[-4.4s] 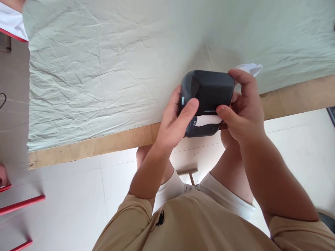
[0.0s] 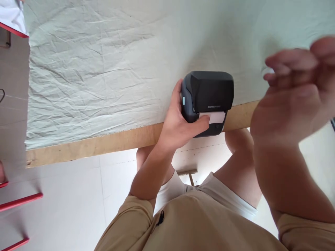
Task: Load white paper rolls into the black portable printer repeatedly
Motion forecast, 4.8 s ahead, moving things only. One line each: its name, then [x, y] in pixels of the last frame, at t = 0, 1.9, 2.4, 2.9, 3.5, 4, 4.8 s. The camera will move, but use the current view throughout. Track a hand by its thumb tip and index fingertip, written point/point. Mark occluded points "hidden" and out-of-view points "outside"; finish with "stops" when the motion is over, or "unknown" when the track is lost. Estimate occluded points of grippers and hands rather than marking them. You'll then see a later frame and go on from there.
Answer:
black portable printer: [207, 102] [207, 100] [210, 101] [213, 95] [206, 91] [206, 93] [206, 94]
white paper roll with narrow core: [212, 118] [214, 110] [213, 107] [214, 111] [207, 115] [207, 103] [254, 65]
left hand: [213, 114]/[189, 79] [218, 84]/[204, 90] [206, 87]/[209, 94] [182, 82]/[200, 81] [180, 82]/[189, 96] [196, 92]/[198, 93] [198, 89]/[198, 92]
right hand: [273, 99]/[260, 66] [215, 108]/[216, 69] unknown

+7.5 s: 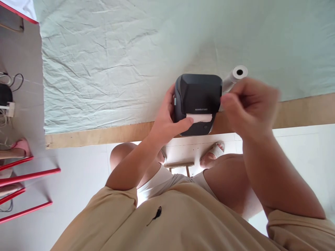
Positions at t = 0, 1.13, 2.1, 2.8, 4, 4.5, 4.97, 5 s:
black portable printer: [197, 103] [198, 96] [197, 96] [197, 97] [198, 97] [198, 102] stops
white paper roll with wide core: [199, 118] [199, 101] [302, 64] [283, 65] stops
white paper roll with narrow core: [236, 77] [236, 77] [236, 77] [232, 80] [200, 105] [203, 119] [200, 122] [200, 122]
left hand: [199, 114]/[185, 86] [185, 86]/[193, 96] [186, 89]/[188, 93] [186, 90]/[189, 95] [200, 109]/[178, 78] [199, 115]/[184, 83] [189, 94]/[194, 85] [187, 91]/[194, 85]
right hand: [217, 94]/[234, 110] [243, 80]/[259, 98] [265, 69]/[261, 41] [220, 91]/[220, 71] [220, 105]/[222, 107] [213, 103]/[215, 73] [203, 111]/[206, 74] [203, 110]/[206, 74]

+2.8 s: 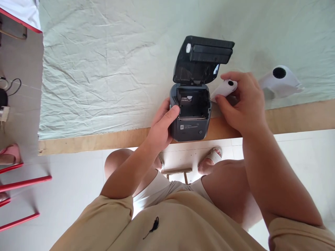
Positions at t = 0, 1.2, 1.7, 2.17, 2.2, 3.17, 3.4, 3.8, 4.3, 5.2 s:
black portable printer: [192, 105] [193, 105] [193, 110] [195, 111] [194, 111] [195, 103] [197, 109] [192, 103] stops
white paper roll with wide core: [276, 79] [276, 79] [276, 79] [276, 79] [276, 79] [276, 79] [276, 79] [276, 79] [276, 79] [260, 76]
white paper roll with narrow core: [225, 89] [195, 113] [197, 126] [195, 129] [195, 129] [196, 109] [199, 114] [278, 66] [226, 88] [226, 88]
left hand: [181, 99]/[184, 103] [195, 117]/[174, 87] [194, 122]/[180, 91] [184, 102]/[189, 94] [182, 99]/[189, 94] [186, 99]/[189, 104] [194, 102]/[192, 108] [183, 97]/[186, 102] [181, 100]/[186, 100] [183, 98]/[185, 101]
right hand: [214, 99]/[214, 80] [212, 114]/[215, 115] [206, 111]/[208, 83] [198, 118]/[200, 84] [198, 118]/[200, 84] [185, 110]/[186, 89] [199, 110]/[195, 103] [240, 87]/[246, 74] [226, 94]/[241, 69] [244, 93]/[254, 68]

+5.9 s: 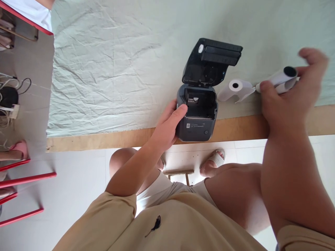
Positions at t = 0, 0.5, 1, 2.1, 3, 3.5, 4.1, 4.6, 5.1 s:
black portable printer: [199, 105] [197, 108] [200, 104] [199, 112] [199, 109] [198, 107] [198, 106] [198, 107] [198, 109]
white paper roll with wide core: [278, 80] [206, 103] [198, 113] [196, 130] [200, 118] [306, 73] [286, 82] stops
white paper roll with narrow core: [232, 89] [232, 89] [232, 89] [232, 89] [232, 89] [232, 89] [232, 89] [234, 90] [206, 102]
left hand: [189, 99]/[191, 101] [195, 107]/[190, 102] [204, 121]/[187, 94] [197, 102]/[195, 98] [192, 102]/[198, 102] [193, 95]/[192, 103] [187, 95]/[192, 100] [187, 97]/[193, 99] [194, 102]/[192, 99]
right hand: [258, 88]/[290, 54] [209, 108]/[201, 104] [225, 116]/[214, 109] [205, 114]/[221, 115] [205, 109]/[202, 111] [290, 68]/[298, 64] [263, 81]/[297, 61] [222, 98]/[228, 80] [212, 106]/[204, 102]

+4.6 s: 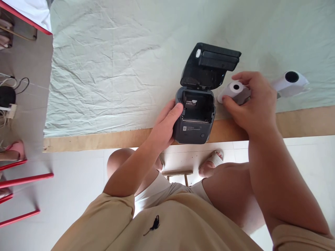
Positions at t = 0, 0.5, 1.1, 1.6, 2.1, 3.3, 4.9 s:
white paper roll with wide core: [288, 84] [288, 84] [288, 84] [288, 84] [288, 84] hidden [264, 84]
white paper roll with narrow core: [232, 91] [204, 103] [197, 115] [197, 127] [196, 125] [286, 71] [229, 90]
left hand: [185, 97]/[191, 100] [191, 102]/[190, 100] [203, 122]/[182, 88] [197, 115]/[188, 97] [178, 93]/[189, 96] [189, 98]/[192, 102] [188, 99]/[192, 100]
right hand: [220, 99]/[226, 81] [210, 106]/[202, 102] [226, 99]/[228, 85] [199, 113]/[200, 90] [201, 117]/[204, 88] [265, 67]/[264, 62] [250, 97]/[262, 67]

